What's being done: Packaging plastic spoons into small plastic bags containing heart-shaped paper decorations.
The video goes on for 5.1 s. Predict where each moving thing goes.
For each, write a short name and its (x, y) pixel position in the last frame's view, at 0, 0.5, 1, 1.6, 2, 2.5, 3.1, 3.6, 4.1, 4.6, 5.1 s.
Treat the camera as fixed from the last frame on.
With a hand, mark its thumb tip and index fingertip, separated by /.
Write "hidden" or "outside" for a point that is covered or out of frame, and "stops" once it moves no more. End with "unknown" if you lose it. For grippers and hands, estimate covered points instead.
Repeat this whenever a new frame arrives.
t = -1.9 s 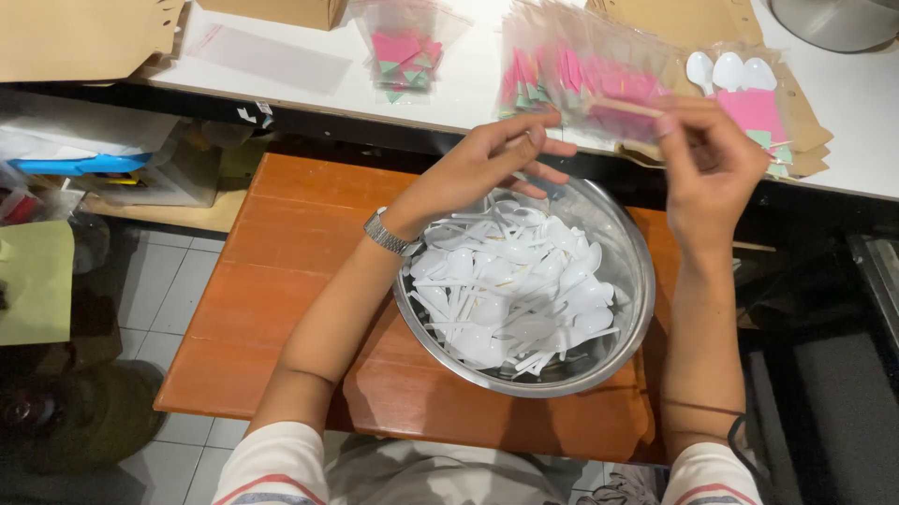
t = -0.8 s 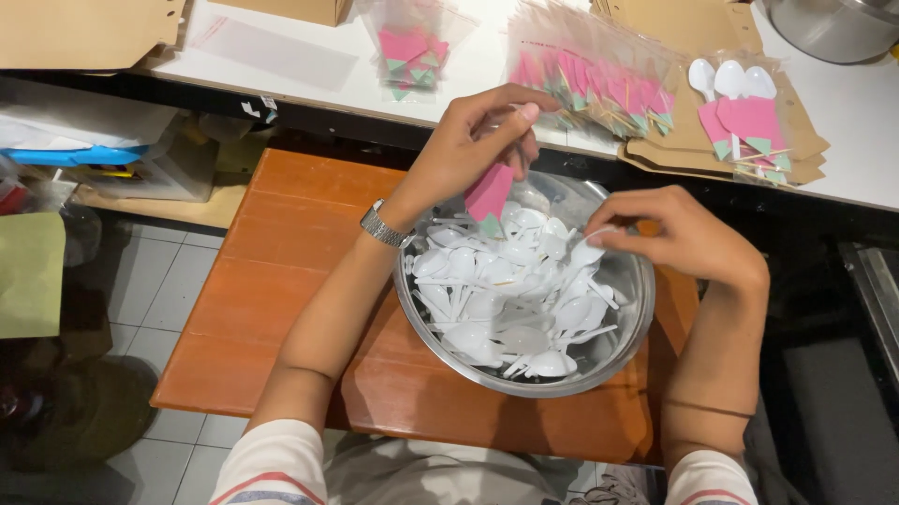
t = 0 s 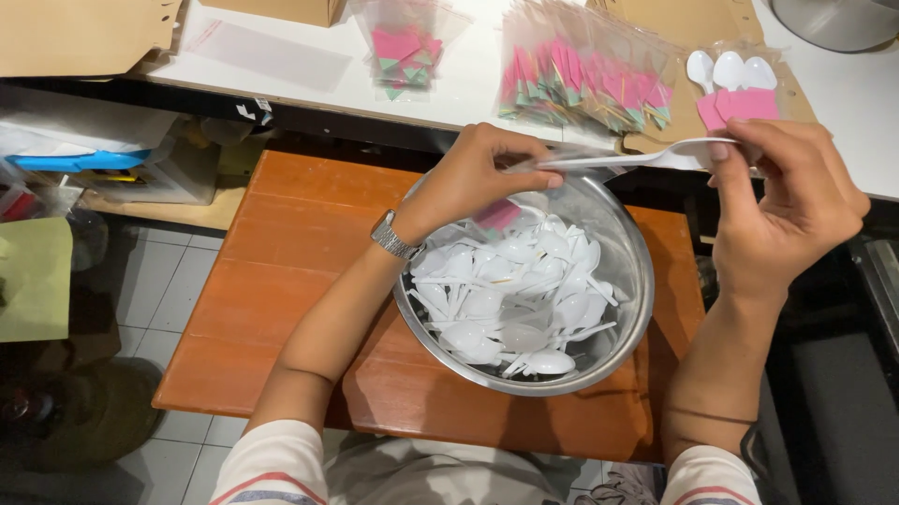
clear bag with pink paper heart: (517, 199) (530, 210) (543, 206) (546, 203) (507, 212) (503, 214) (511, 194) (502, 157) (502, 160) (538, 133) (522, 140)
white plastic spoon: (653, 159) (595, 178) (594, 182) (561, 191) (545, 193) (588, 175) (534, 157) (494, 118) (493, 123) (542, 115) (521, 106)
left hand: (565, 181)/(557, 189) (565, 203)/(564, 198) (574, 189)/(550, 204) (568, 184)/(566, 194) (560, 191)/(563, 193) (560, 196)/(570, 195) (538, 138)/(567, 122) (455, 57)/(529, 68) (529, 107)/(540, 98) (567, 142)/(567, 127) (513, 87)/(514, 75)
right hand: (726, 127)/(733, 120) (666, 146)/(633, 141) (647, 152)/(648, 164) (611, 152)/(608, 156) (599, 145)/(598, 147) (668, 123)/(668, 130) (654, 159)/(639, 95) (526, 216)/(534, 197) (530, 194)/(533, 207) (517, 191)/(525, 172) (544, 180)/(545, 178)

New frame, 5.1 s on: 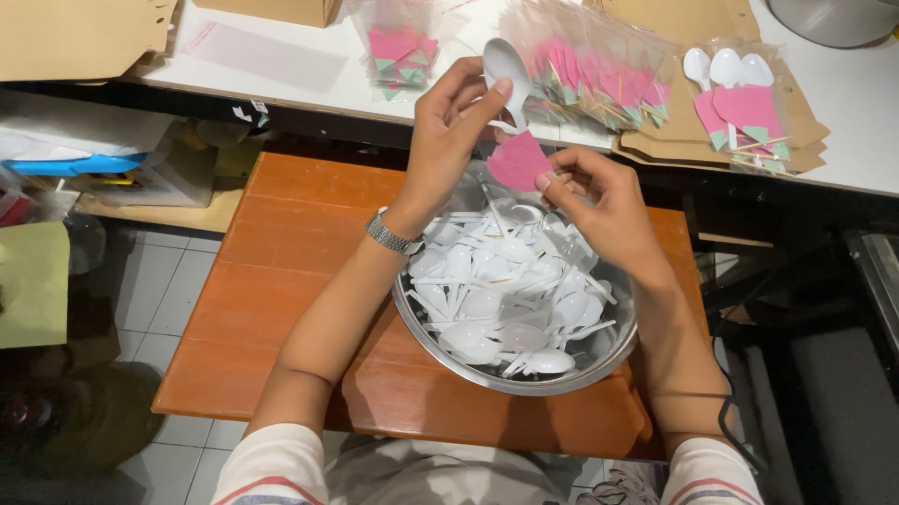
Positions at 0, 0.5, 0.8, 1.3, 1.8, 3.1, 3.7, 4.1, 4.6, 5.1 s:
clear bag with pink paper heart: (517, 140) (748, 96) (762, 95) (752, 89) stops
white plastic spoon: (515, 107) (755, 73) (765, 66) (752, 66) stops
clear bag with pink paper heart: hidden hidden hidden (620, 104) (525, 135) (474, 127) (491, 152) (495, 155) (499, 198) (502, 193)
white plastic spoon: hidden hidden hidden hidden hidden hidden hidden (545, 226) (733, 174) (802, 159)
left hand: (507, 87)/(509, 75) (500, 89)/(510, 63) (507, 93)/(516, 70) (533, 119)/(549, 123) (521, 109)/(536, 95) (485, 80)/(505, 59) (494, 76)/(526, 83) (529, 120)/(537, 111) (541, 155)/(511, 159) (546, 161)/(549, 107)
right hand: (540, 180)/(542, 178) (769, 127)/(765, 115) (708, 107)/(702, 77) (624, 122)/(625, 106) (604, 143)/(596, 132) (549, 219)/(549, 220) (544, 287)/(523, 275) (556, 228)/(555, 226) (812, 148)/(828, 140) (898, 157)/(869, 154)

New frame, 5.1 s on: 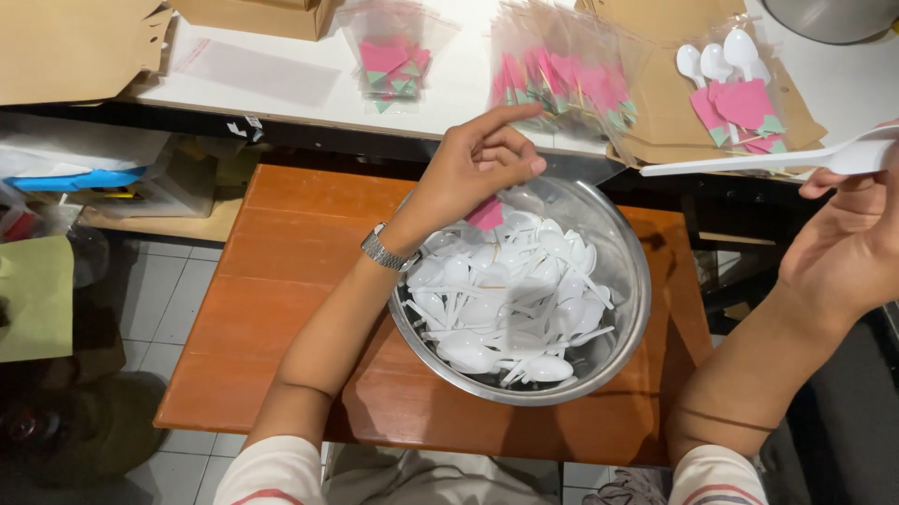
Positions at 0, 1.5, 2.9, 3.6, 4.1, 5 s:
clear bag with pink paper heart: (499, 201) (542, 223) (586, 118) (575, 128) (507, 175) (519, 174)
white plastic spoon: (801, 159) (587, 197) (607, 82) (597, 94) (504, 148) (513, 139)
left hand: (541, 168)/(543, 113) (581, 208)/(584, 191) (558, 199)/(558, 173) (546, 181)/(549, 170) (533, 144)/(527, 113) (521, 146)/(537, 119)
right hand: (898, 156)/(869, 152) (639, 144)/(653, 139) (564, 179)/(570, 181) (570, 183)/(572, 193) (512, 240)/(526, 215) (543, 197)/(569, 142)

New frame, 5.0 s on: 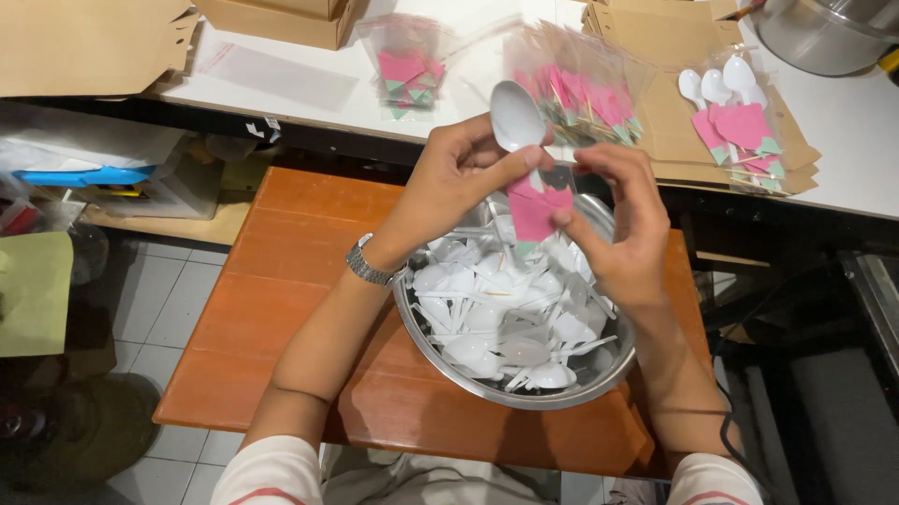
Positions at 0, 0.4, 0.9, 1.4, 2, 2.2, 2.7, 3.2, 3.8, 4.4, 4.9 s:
clear bag with pink paper heart: (532, 185) (518, 191) (517, 194) (514, 209) (531, 192) (519, 192) (643, 103) (729, 115) stops
white plastic spoon: (528, 151) (518, 172) (517, 180) (501, 182) (517, 171) (491, 163) (627, 72) (723, 101) stops
clear bag with pink paper heart: hidden hidden hidden hidden hidden hidden hidden hidden (620, 98) (490, 200) (489, 195)
left hand: (537, 159)/(551, 134) (484, 101)/(500, 101) (483, 101)/(487, 109) (545, 182)/(556, 106) (469, 207)/(549, 78) (528, 157)/(510, 148) (494, 108)/(479, 63) (507, 119)/(497, 78) (534, 158)/(554, 157) (517, 133)/(504, 146) (522, 146)/(530, 136)
right hand: (554, 208)/(580, 157) (540, 223)/(548, 222) (539, 225)/(547, 227) (514, 249)/(514, 216) (551, 236)/(559, 200) (589, 218)/(532, 223) (669, 160)/(693, 121) (708, 120)/(727, 100) (656, 124)/(652, 112) (569, 307)/(554, 277) (572, 318)/(565, 319)

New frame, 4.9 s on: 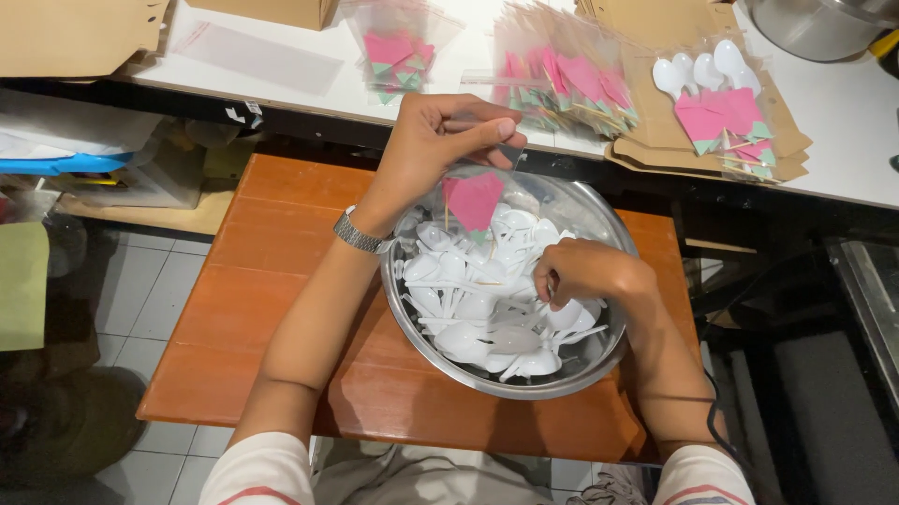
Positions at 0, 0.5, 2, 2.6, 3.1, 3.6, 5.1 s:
clear bag with pink paper heart: (475, 182) (465, 169) (504, 234) (504, 230) (492, 201) (514, 190) (733, 79)
white plastic spoon: (545, 297) (589, 263) (602, 180) (525, 204) (501, 176) (516, 153) (730, 59)
left hand: (509, 131)/(517, 121) (513, 130)/(501, 130) (562, 221)/(554, 206) (557, 199)/(553, 180) (521, 129)/(521, 122) (540, 165)/(551, 138) (467, 85)/(466, 69)
right hand: (561, 307)/(553, 307) (629, 266)/(613, 268) (609, 153)/(616, 142) (575, 176)/(548, 169) (512, 228)/(522, 184) (528, 195)/(515, 194) (758, 120)/(772, 87)

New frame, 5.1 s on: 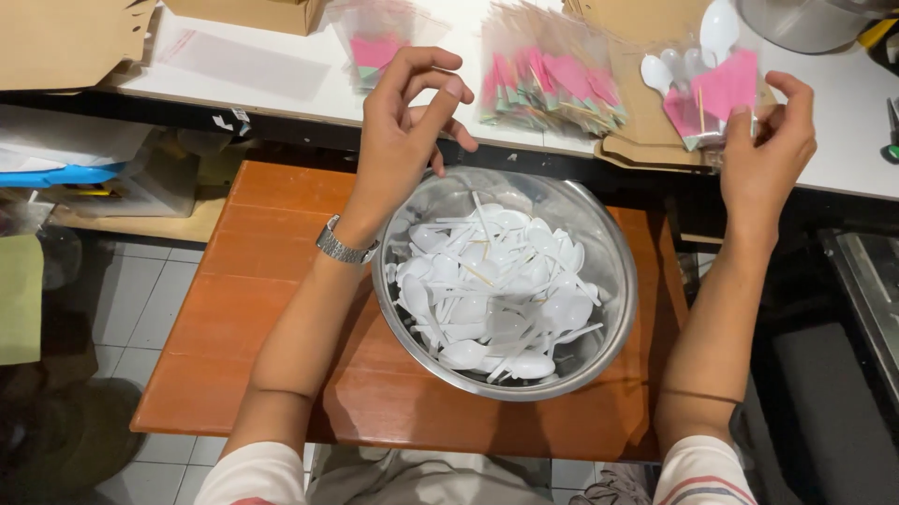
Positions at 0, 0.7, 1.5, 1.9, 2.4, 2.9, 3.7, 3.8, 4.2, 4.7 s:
clear bag with pink paper heart: (723, 73) (707, 94) stops
white plastic spoon: (719, 53) (696, 78) stops
clear bag with pink paper heart: hidden (581, 95) (486, 159) (475, 166) (470, 174) (499, 197) (504, 230) (503, 233) (522, 179) (527, 147)
white plastic spoon: hidden hidden hidden (551, 246) (577, 267) (670, 152) (535, 207) (523, 219) (507, 147) (517, 119)
left hand: (456, 85)/(455, 70) (488, 110)/(491, 105) (492, 139)/(516, 138) (497, 108)/(519, 107) (512, 143)/(515, 144) (535, 192)/(529, 192) (545, 220)/(529, 231) (541, 215)/(531, 220) (506, 124)/(520, 106) (519, 143)/(519, 119)
right hand: (749, 113)/(762, 80) (600, 128)/(590, 101) (548, 269)/(541, 244) (567, 268)/(545, 244) (595, 244)/(581, 239) (766, 139)/(765, 127) (578, 169)/(576, 160) (567, 179)/(568, 164) (551, 176)/(507, 179) (541, 174)/(551, 163)

